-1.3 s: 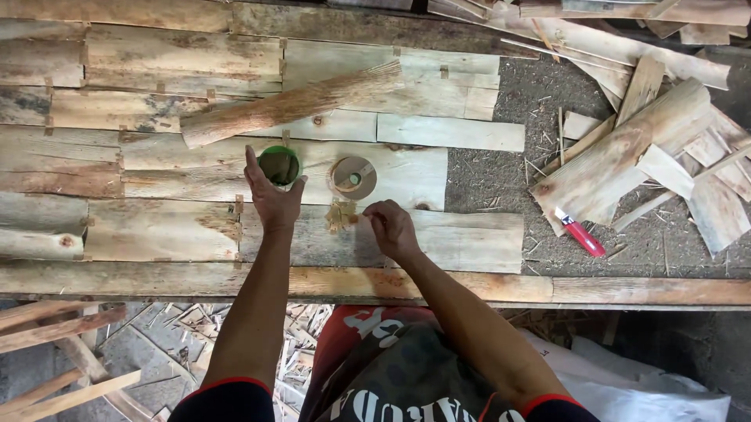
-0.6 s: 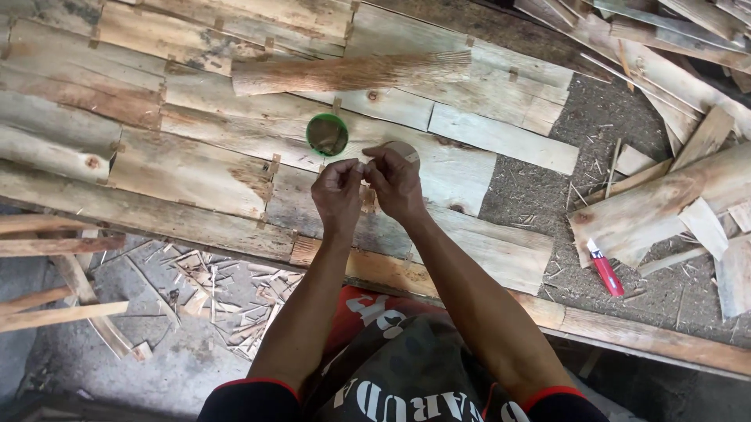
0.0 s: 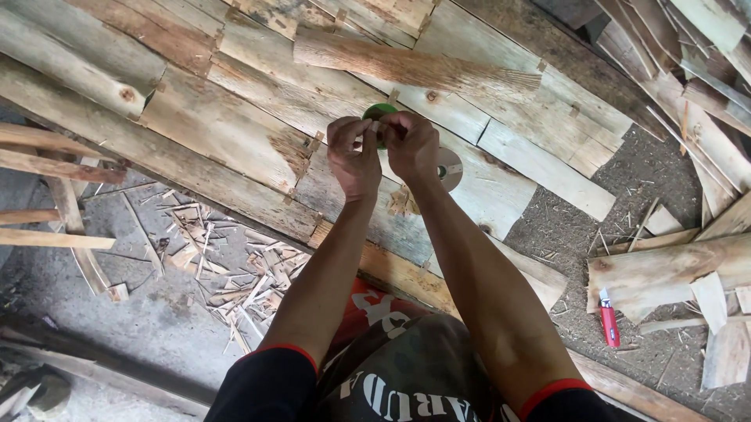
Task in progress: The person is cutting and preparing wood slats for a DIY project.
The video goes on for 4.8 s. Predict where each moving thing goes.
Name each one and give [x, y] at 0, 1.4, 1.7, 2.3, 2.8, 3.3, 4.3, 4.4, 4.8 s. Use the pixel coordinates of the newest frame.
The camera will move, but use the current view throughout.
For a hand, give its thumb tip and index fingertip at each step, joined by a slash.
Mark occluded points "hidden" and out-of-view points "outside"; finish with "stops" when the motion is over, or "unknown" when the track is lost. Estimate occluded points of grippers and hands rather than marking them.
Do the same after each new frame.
small brown paper tape strip: [375, 127] [365, 127] [363, 129] [360, 134] [452, 165] [486, 159] [473, 151] [474, 151] [473, 145]
left hand: [371, 123]/[369, 120] [359, 123]/[347, 109] [350, 122]/[335, 106] [353, 138]/[351, 135] [443, 163]/[442, 163] [467, 177]/[465, 156] [466, 198]/[472, 149] [466, 196]/[469, 149] [466, 190]/[468, 146]
right hand: [388, 125]/[384, 120] [378, 123]/[384, 107] [374, 145]/[359, 116] [369, 141]/[383, 115] [456, 169]/[453, 168] [503, 158]/[498, 160] [477, 145]/[478, 148] [477, 145]/[477, 146] [480, 143]/[490, 138]

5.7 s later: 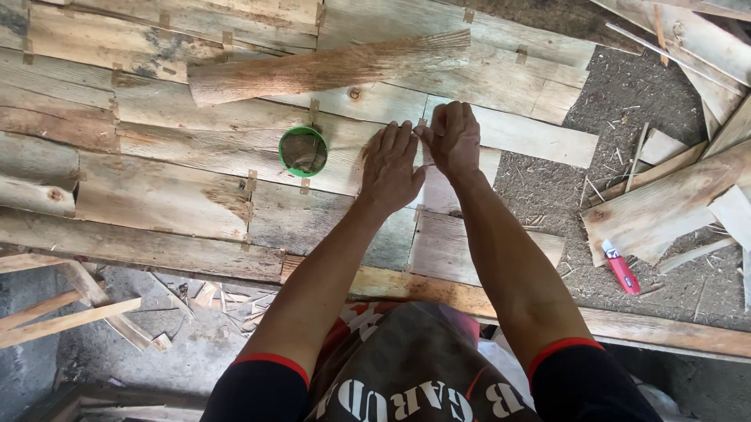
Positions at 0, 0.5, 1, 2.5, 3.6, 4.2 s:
small brown paper tape strip: [421, 124] [420, 130] [421, 132] [416, 146] stops
small brown paper tape strip: hidden hidden hidden [365, 224] [318, 164] [315, 163]
left hand: [423, 169]/[413, 132] [402, 136]/[421, 116] [405, 141]/[425, 118] [359, 225]/[355, 209] [314, 159]/[278, 161] [299, 159]/[279, 161]
right hand: [415, 130]/[440, 122] [418, 132]/[439, 114] [416, 142]/[438, 116] [376, 223]/[374, 218] [318, 166]/[333, 149] [325, 165]/[338, 153]

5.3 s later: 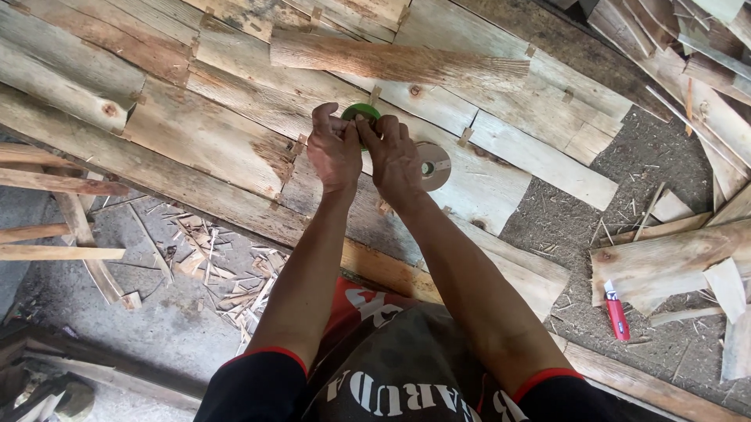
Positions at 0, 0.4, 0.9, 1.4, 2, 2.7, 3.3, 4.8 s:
small brown paper tape strip: [351, 124] [352, 125] [399, 126] [494, 111] [474, 94] [471, 91] [471, 89] [469, 98]
left hand: [351, 123]/[336, 106] [348, 123]/[333, 112] [394, 127]/[393, 122] [459, 133]/[457, 119] [468, 149]/[469, 108] [463, 148]/[466, 106] [463, 154]/[464, 109] [459, 140]/[464, 103]
right hand: [376, 151]/[359, 116] [373, 150]/[364, 113] [409, 125]/[409, 120] [508, 106]/[507, 108] [482, 88]/[477, 88] [473, 85]/[487, 86] [467, 90]/[490, 95] [465, 93]/[488, 84]

